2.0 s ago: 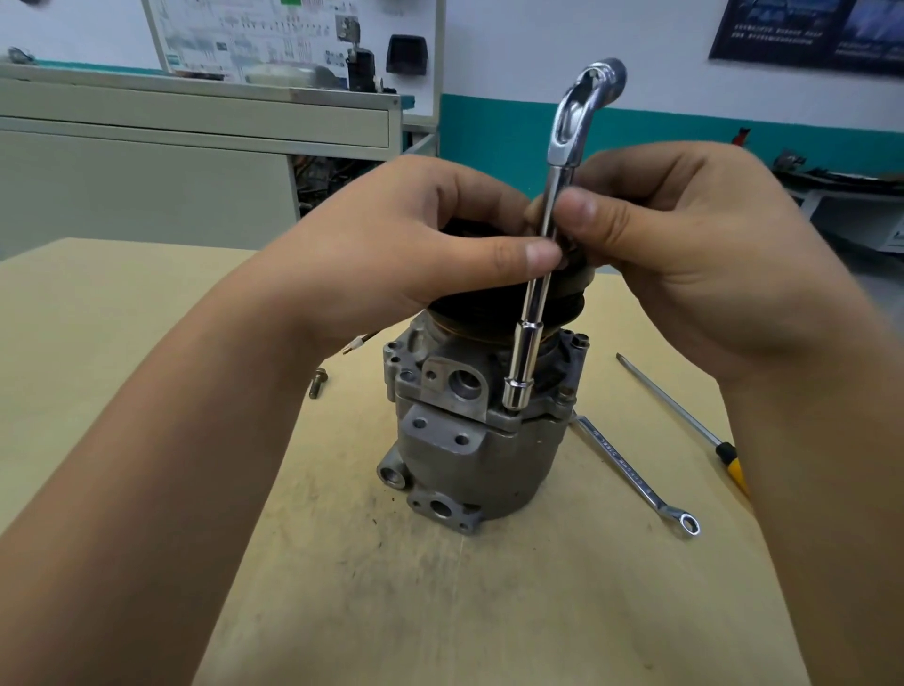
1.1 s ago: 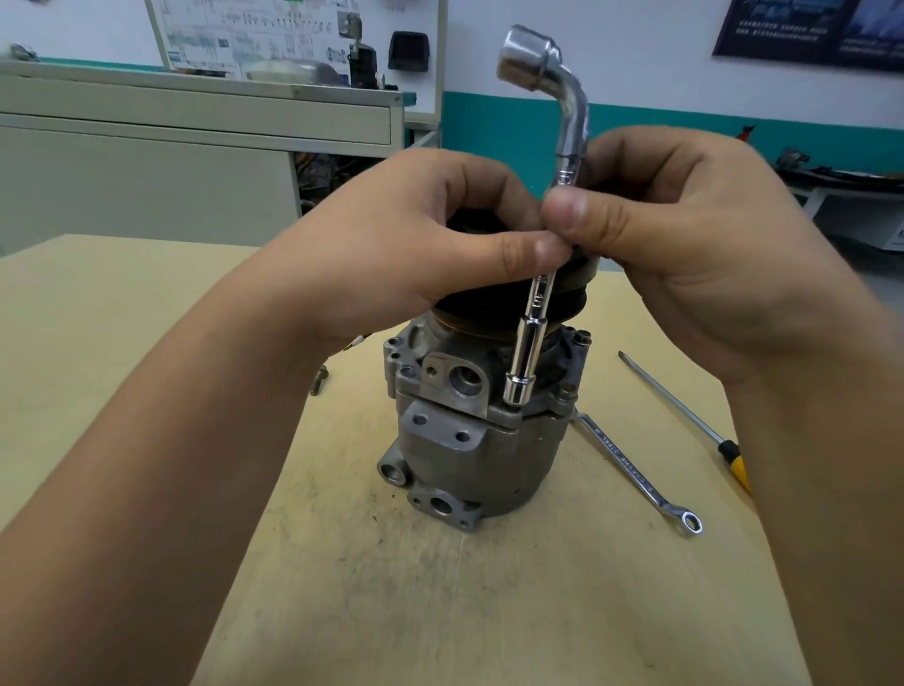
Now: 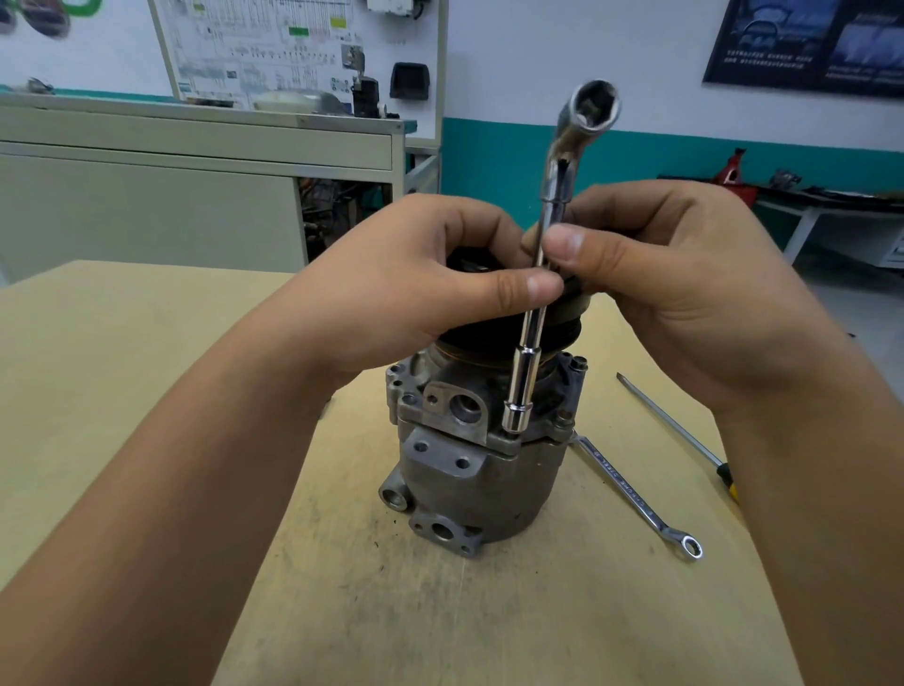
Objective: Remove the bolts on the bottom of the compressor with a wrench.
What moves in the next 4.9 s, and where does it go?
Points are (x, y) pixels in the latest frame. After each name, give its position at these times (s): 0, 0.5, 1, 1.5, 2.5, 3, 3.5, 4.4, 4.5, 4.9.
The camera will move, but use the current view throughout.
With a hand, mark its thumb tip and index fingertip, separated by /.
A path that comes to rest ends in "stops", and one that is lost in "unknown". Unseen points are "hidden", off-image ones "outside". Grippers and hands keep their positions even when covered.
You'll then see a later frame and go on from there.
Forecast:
left hand: (570, 298)/(549, 300) (580, 305)/(565, 294) (568, 305)/(565, 296) (570, 297)/(537, 296) (560, 285)/(587, 277) (583, 292)/(540, 294) (552, 276)/(573, 274) (557, 276)/(579, 269) (557, 275)/(573, 275) (579, 287)/(532, 299)
right hand: (543, 244)/(535, 240) (542, 256)/(545, 251) (542, 243)/(524, 234) (535, 245)/(524, 241) (542, 234)/(523, 230) (535, 251)/(544, 235) (536, 233)/(512, 238) (541, 232)/(515, 234) (539, 229)/(517, 229) (551, 237)/(543, 235)

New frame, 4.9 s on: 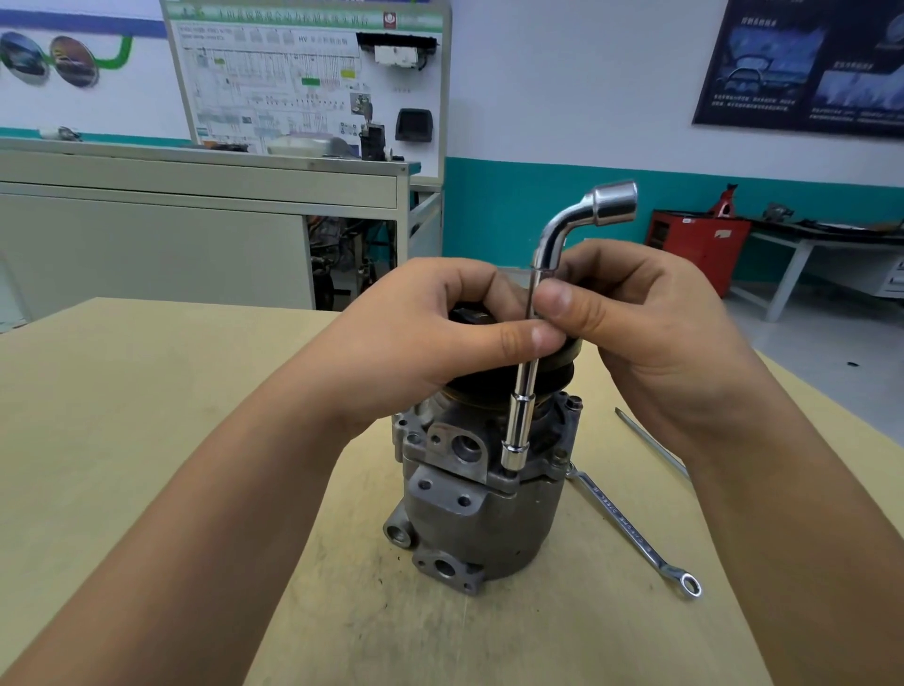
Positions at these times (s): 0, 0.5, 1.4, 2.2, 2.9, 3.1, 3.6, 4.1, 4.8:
chrome L-shaped socket wrench: (534, 328) (532, 323) (541, 323) (538, 325) (536, 324) (535, 326) (533, 326) (548, 319) (572, 308)
left hand: (566, 344)/(526, 350) (544, 339)/(567, 336) (551, 347)/(555, 333) (566, 365)/(552, 346) (572, 369)/(523, 356) (569, 371)/(525, 355) (557, 353)/(555, 341) (567, 351)/(552, 337) (531, 438)/(539, 423)
right hand: (540, 303)/(533, 298) (532, 285)/(511, 294) (528, 299)/(522, 297) (524, 312)/(526, 308) (528, 323)/(523, 299) (528, 319)/(520, 303) (530, 302)/(513, 302) (554, 285)/(533, 288) (583, 253)/(557, 271)

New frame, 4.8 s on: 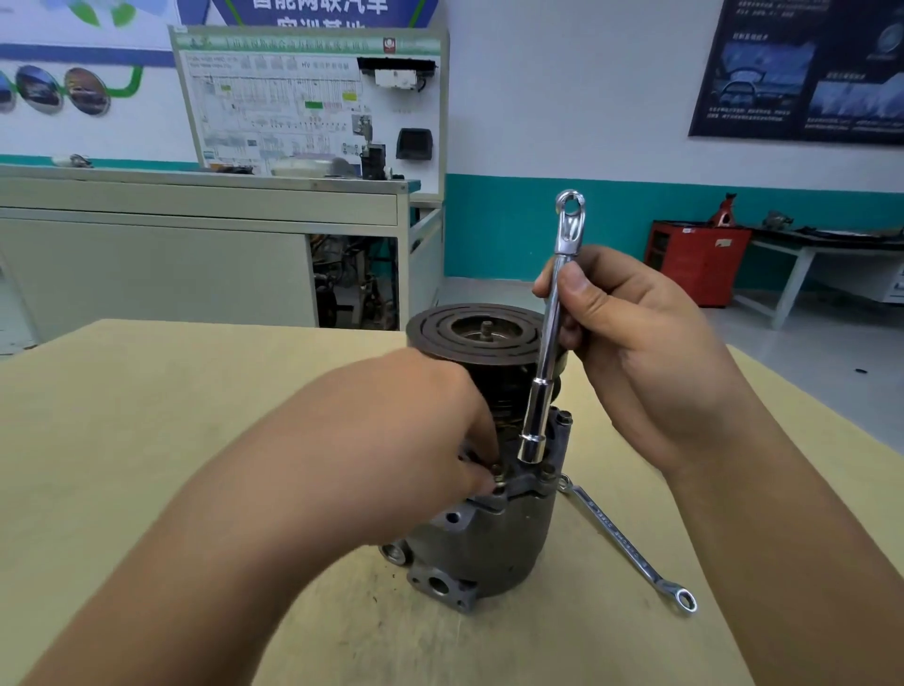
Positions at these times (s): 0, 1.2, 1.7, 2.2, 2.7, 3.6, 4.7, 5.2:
chrome L-shaped socket wrench: (551, 327) (542, 331) (542, 333) (623, 296) (604, 354) (686, 505) (578, 439) (561, 435)
gray compressor with black pulley: (483, 457) (483, 457) (483, 457) (481, 452) (479, 453) (473, 460) stops
hex flange bolt: (497, 474) (274, 510) (279, 512) (270, 516) stops
left hand: (516, 454)/(525, 439) (280, 500)/(280, 494) (299, 496)/(282, 484) (532, 456)/(441, 304) (506, 473)/(434, 383) (531, 515)/(428, 380) (467, 506)/(441, 381) (457, 491)/(446, 384)
right hand: (559, 275)/(536, 292) (550, 278)/(523, 295) (547, 280)/(521, 296) (646, 236)/(610, 226) (626, 344)/(592, 385) (571, 442)/(610, 483) (549, 437)/(553, 436) (537, 429)/(532, 425)

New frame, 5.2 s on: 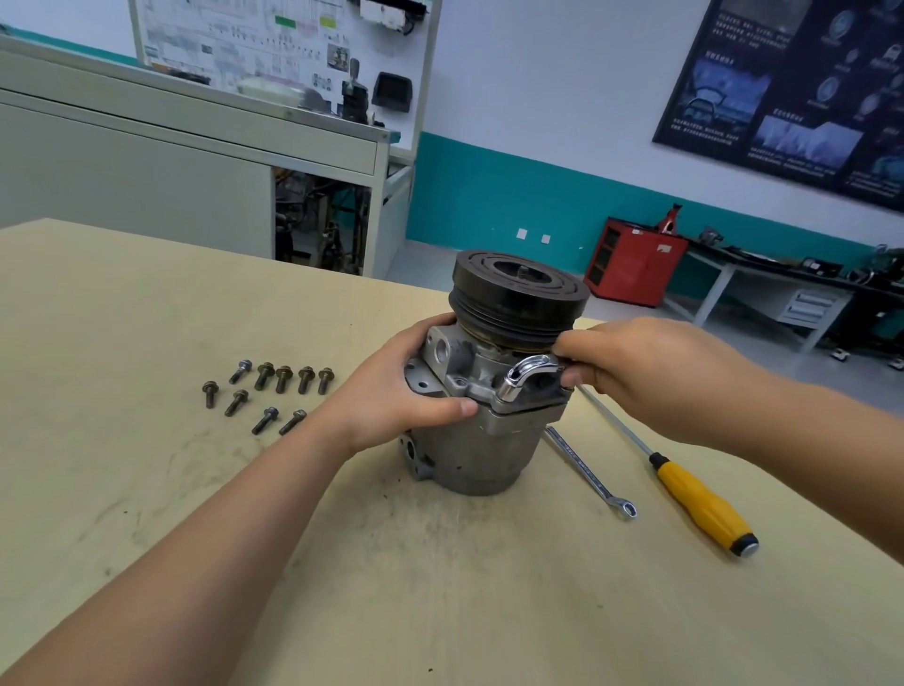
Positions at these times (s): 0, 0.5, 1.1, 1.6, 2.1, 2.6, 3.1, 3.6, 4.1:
chrome L-shaped socket wrench: (568, 368) (624, 401) (570, 416) (552, 403) (537, 404) (531, 418) (609, 431) (576, 376) (566, 361)
left hand: (474, 407)/(466, 321) (476, 406)/(465, 322) (476, 400)/(461, 321) (479, 403)/(461, 321) (477, 400)/(461, 321) (476, 401)/(461, 324) (477, 396)/(459, 321) (474, 402)/(443, 316) (472, 404)/(452, 325)
right hand: (551, 360)/(542, 360) (542, 358)/(575, 393) (493, 370)/(528, 412) (477, 372)/(517, 403) (465, 362)/(505, 403) (485, 364)/(502, 411) (511, 382)/(562, 434) (538, 374)/(571, 385) (541, 353)/(557, 354)

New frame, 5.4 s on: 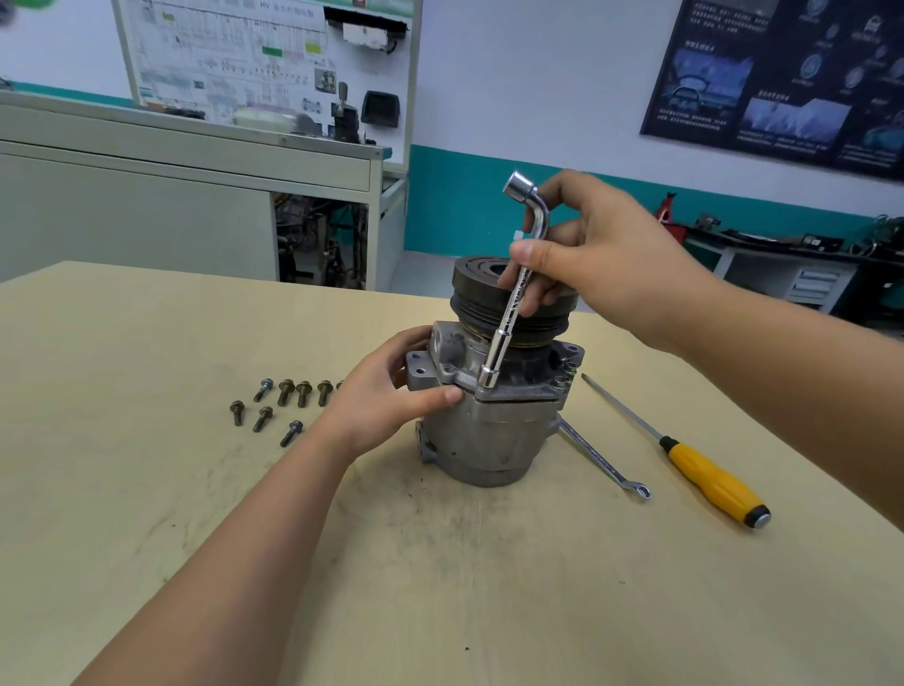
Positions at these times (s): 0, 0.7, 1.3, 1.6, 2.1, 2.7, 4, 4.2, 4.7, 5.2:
left hand: (463, 390)/(443, 326) (520, 294)/(515, 304) (528, 279)/(506, 279) (543, 288)/(534, 283) (549, 288)/(522, 289) (551, 297)/(536, 285) (564, 301)/(519, 287) (570, 300)/(542, 283) (565, 295)/(516, 280) (532, 300)/(544, 288)
right hand: (511, 242)/(519, 225) (496, 251)/(522, 227) (494, 244)/(504, 203) (507, 248)/(495, 218) (513, 265)/(510, 243) (522, 252)/(510, 252) (539, 245)/(523, 245) (536, 243)/(531, 250) (515, 253)/(523, 261) (527, 257)/(508, 260)

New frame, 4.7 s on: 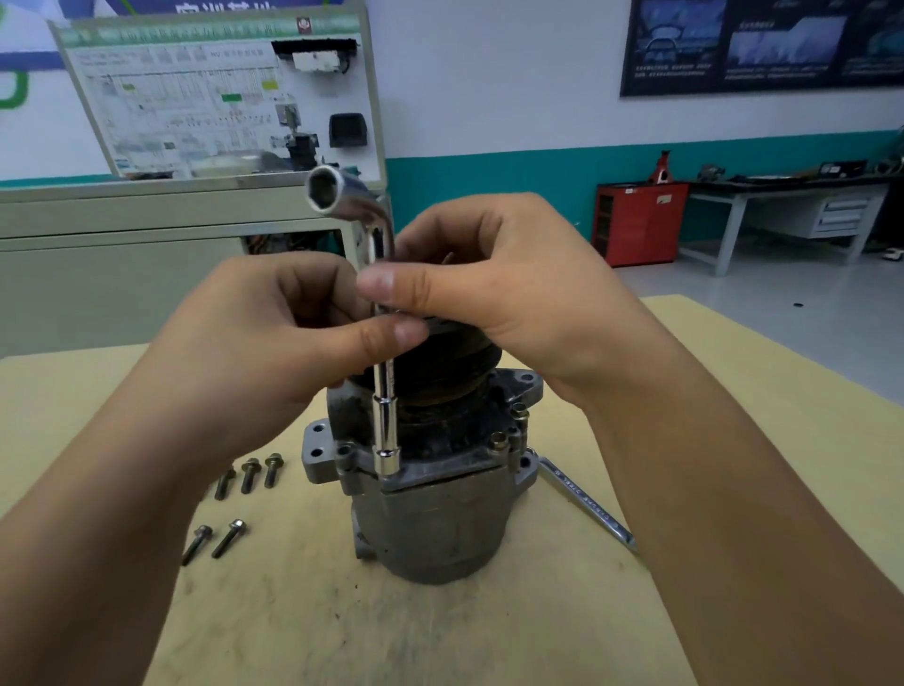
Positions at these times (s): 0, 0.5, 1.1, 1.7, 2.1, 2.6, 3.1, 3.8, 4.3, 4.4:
chrome L-shaped socket wrench: (383, 321) (367, 324) (360, 323) (358, 321) (360, 322) (366, 318) stops
hex flange bolt: (387, 474) (365, 481) stops
left hand: (425, 340)/(392, 314) (391, 350)/(412, 326) (396, 349)/(350, 349) (377, 354)/(381, 350) (408, 367)/(377, 347) (387, 357)/(391, 335) (381, 350)/(377, 351) (398, 355)/(401, 332) (374, 336)/(403, 323) (387, 343)/(399, 336)
right hand: (354, 283)/(377, 290) (351, 292)/(348, 295) (316, 318)/(339, 288) (322, 283)/(349, 297) (328, 289)/(330, 290) (323, 288)/(350, 294) (339, 278)/(330, 284) (329, 293)/(351, 290) (340, 282)/(334, 291) (342, 283)/(329, 288)

